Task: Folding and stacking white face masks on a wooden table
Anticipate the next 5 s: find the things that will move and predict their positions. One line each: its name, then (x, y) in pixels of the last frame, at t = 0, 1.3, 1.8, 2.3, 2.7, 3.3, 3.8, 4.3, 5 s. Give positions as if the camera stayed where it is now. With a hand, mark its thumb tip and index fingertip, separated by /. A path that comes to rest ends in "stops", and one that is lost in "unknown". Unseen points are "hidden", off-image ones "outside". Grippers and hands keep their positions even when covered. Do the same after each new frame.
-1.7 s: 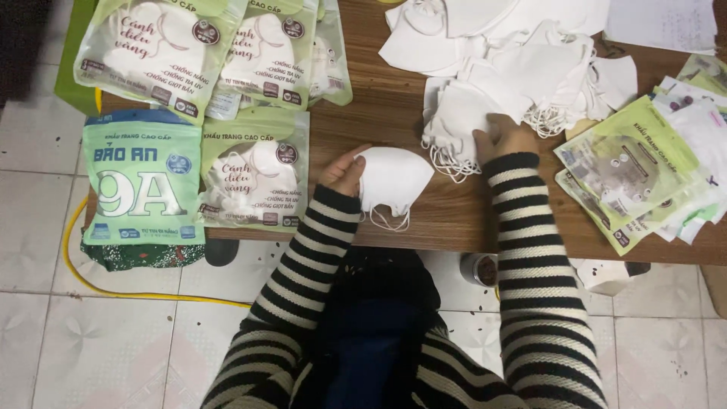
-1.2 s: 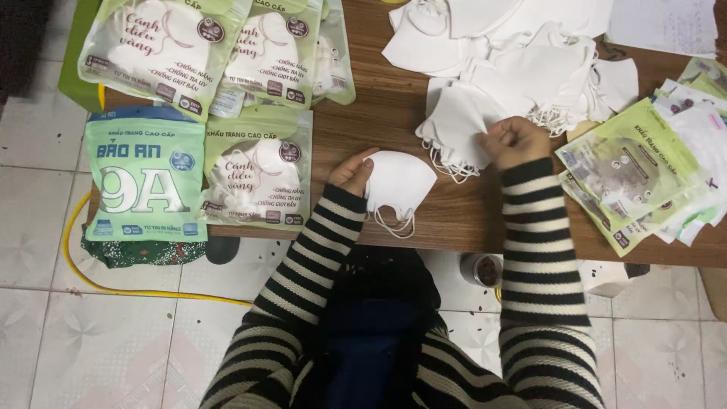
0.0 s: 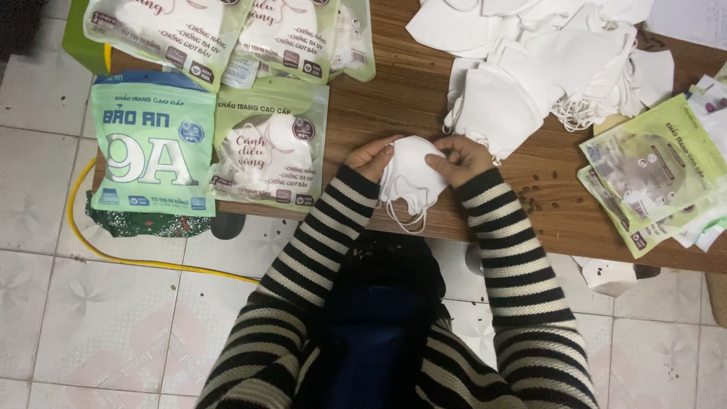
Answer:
white face mask: hidden (500, 103) (500, 103) (495, 93) (438, 165) (411, 174) hidden hidden hidden
right hand: (427, 159)/(435, 148) (459, 181)/(430, 156) (499, 112)/(512, 89) (496, 118)/(513, 105) (451, 162)/(456, 162) (421, 167)/(428, 170) (480, 124)/(523, 90) (479, 120)/(519, 92) (491, 118)/(512, 110)

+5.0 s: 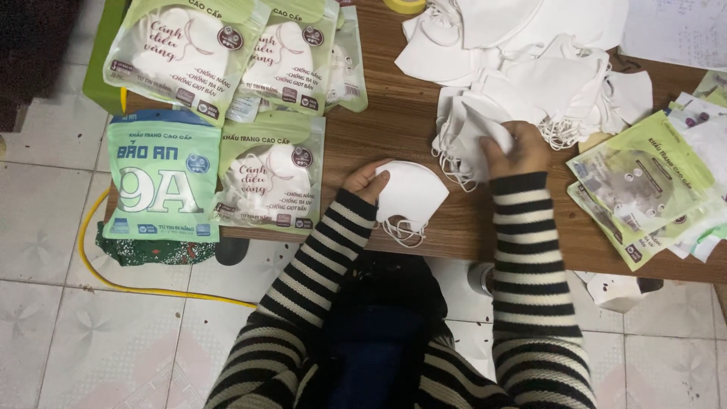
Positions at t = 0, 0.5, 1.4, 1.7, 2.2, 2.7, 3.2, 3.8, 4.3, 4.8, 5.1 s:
white face mask: (479, 128) (412, 192) hidden hidden hidden hidden hidden hidden hidden hidden hidden
white face mask: hidden hidden (474, 126) (474, 125) (474, 125) (472, 123) (473, 122) (417, 186) (409, 189) (407, 186) (449, 167)
right hand: (479, 140)/(498, 132) (415, 188)/(428, 180) (476, 143)/(498, 116) (474, 145)/(503, 112) (474, 146)/(499, 117) (476, 146)/(493, 127) (483, 140)/(495, 130) (420, 180)/(429, 172) (416, 182)/(420, 166) (415, 166)/(421, 160) (478, 155)/(476, 154)

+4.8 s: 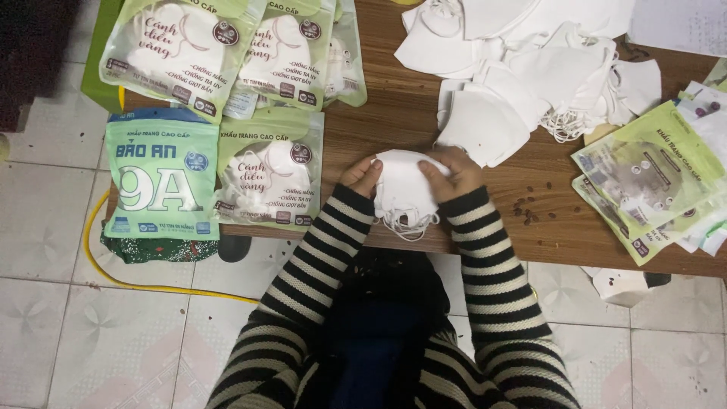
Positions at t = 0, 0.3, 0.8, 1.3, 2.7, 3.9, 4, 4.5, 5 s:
white face mask: (408, 182) (450, 162) (408, 186) hidden hidden hidden hidden hidden hidden
white face mask: hidden hidden (485, 123) (479, 118) (413, 188) hidden hidden hidden hidden
white face mask: hidden hidden hidden hidden (488, 122) (429, 183) (419, 185) (414, 190) hidden
left hand: (380, 160)/(386, 151) (378, 159)/(384, 149) (384, 163)/(388, 150) (391, 171)/(400, 165) (394, 169)/(395, 164) (385, 160)/(394, 161) (384, 160)/(395, 159) (387, 163)/(397, 164) (388, 169)/(394, 168)
right hand: (415, 161)/(422, 155) (480, 149)/(478, 148) (417, 171)/(420, 173) (480, 133)/(502, 109) (419, 175)/(425, 165) (435, 172)/(445, 173) (434, 177)/(439, 175) (421, 182)/(427, 176) (484, 139)/(518, 107)

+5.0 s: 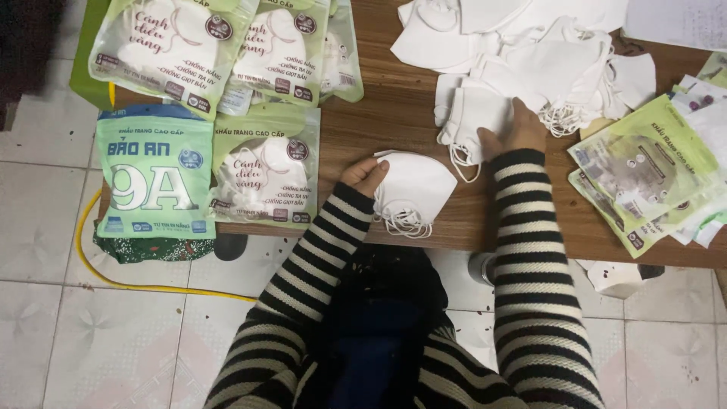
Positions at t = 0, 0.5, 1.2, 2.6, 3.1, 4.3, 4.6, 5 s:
white face mask: (480, 115) (483, 113) (457, 155) hidden hidden hidden hidden hidden
white face mask: hidden hidden hidden (475, 113) (473, 113) (408, 183) hidden hidden
right hand: (481, 134)/(514, 101) (481, 132)/(519, 99) (465, 141)/(471, 140) (472, 132)/(500, 103) (482, 125)/(499, 102) (420, 171)/(426, 166) (454, 131)/(463, 126) (470, 138)/(496, 106)

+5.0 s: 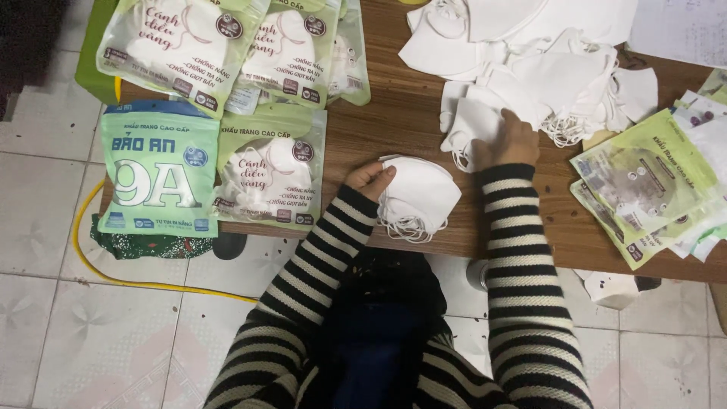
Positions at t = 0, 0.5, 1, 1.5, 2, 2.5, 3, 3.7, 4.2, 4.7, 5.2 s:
white face mask: (479, 120) (429, 186) (420, 192) hidden hidden hidden hidden hidden hidden hidden hidden
white face mask: hidden hidden (491, 115) (484, 116) (484, 122) (423, 183) (410, 184) hidden hidden hidden hidden
left hand: (389, 168)/(392, 168) (388, 162)/(395, 165) (390, 170)/(394, 168) (391, 169)/(395, 168) (392, 168)/(396, 169) (391, 159)/(399, 160) (389, 156)/(401, 164) (381, 159)/(391, 166) (393, 171)/(386, 148) (388, 169)/(383, 146) (385, 168)/(385, 156)
right hand: (476, 145)/(502, 114) (440, 176)/(445, 172) (437, 160)/(442, 151) (485, 135)/(518, 103) (512, 120)/(516, 117) (444, 169)/(445, 152) (428, 171)/(430, 168) (444, 181)/(442, 177) (468, 181)/(459, 167) (440, 204)/(466, 169) (453, 203)/(462, 175)

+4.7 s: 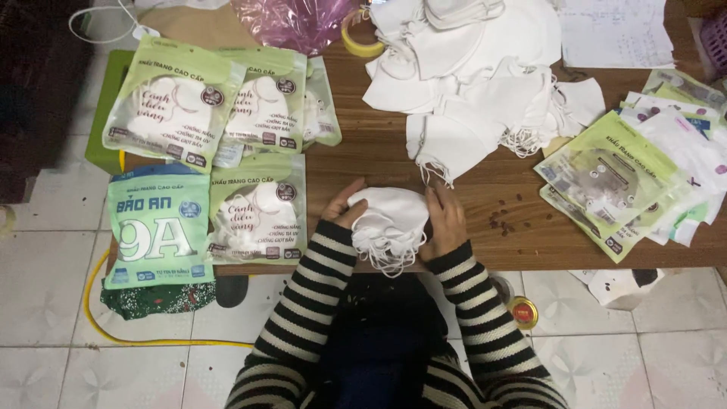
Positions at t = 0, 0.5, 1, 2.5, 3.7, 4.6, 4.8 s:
white face mask: (454, 145) (454, 145) (454, 145) (450, 138) (453, 147) (394, 200) (396, 200)
left hand: (364, 200)/(357, 180) (362, 199)/(361, 188) (361, 197)/(363, 185) (370, 202)/(376, 193) (369, 201)/(374, 193) (364, 193)/(370, 189) (361, 192)/(368, 188)
right hand: (413, 224)/(426, 189) (423, 221)/(423, 194) (427, 220)/(428, 188) (443, 159)/(464, 137) (450, 170)/(466, 149) (399, 220)/(398, 206) (405, 217)/(399, 202)

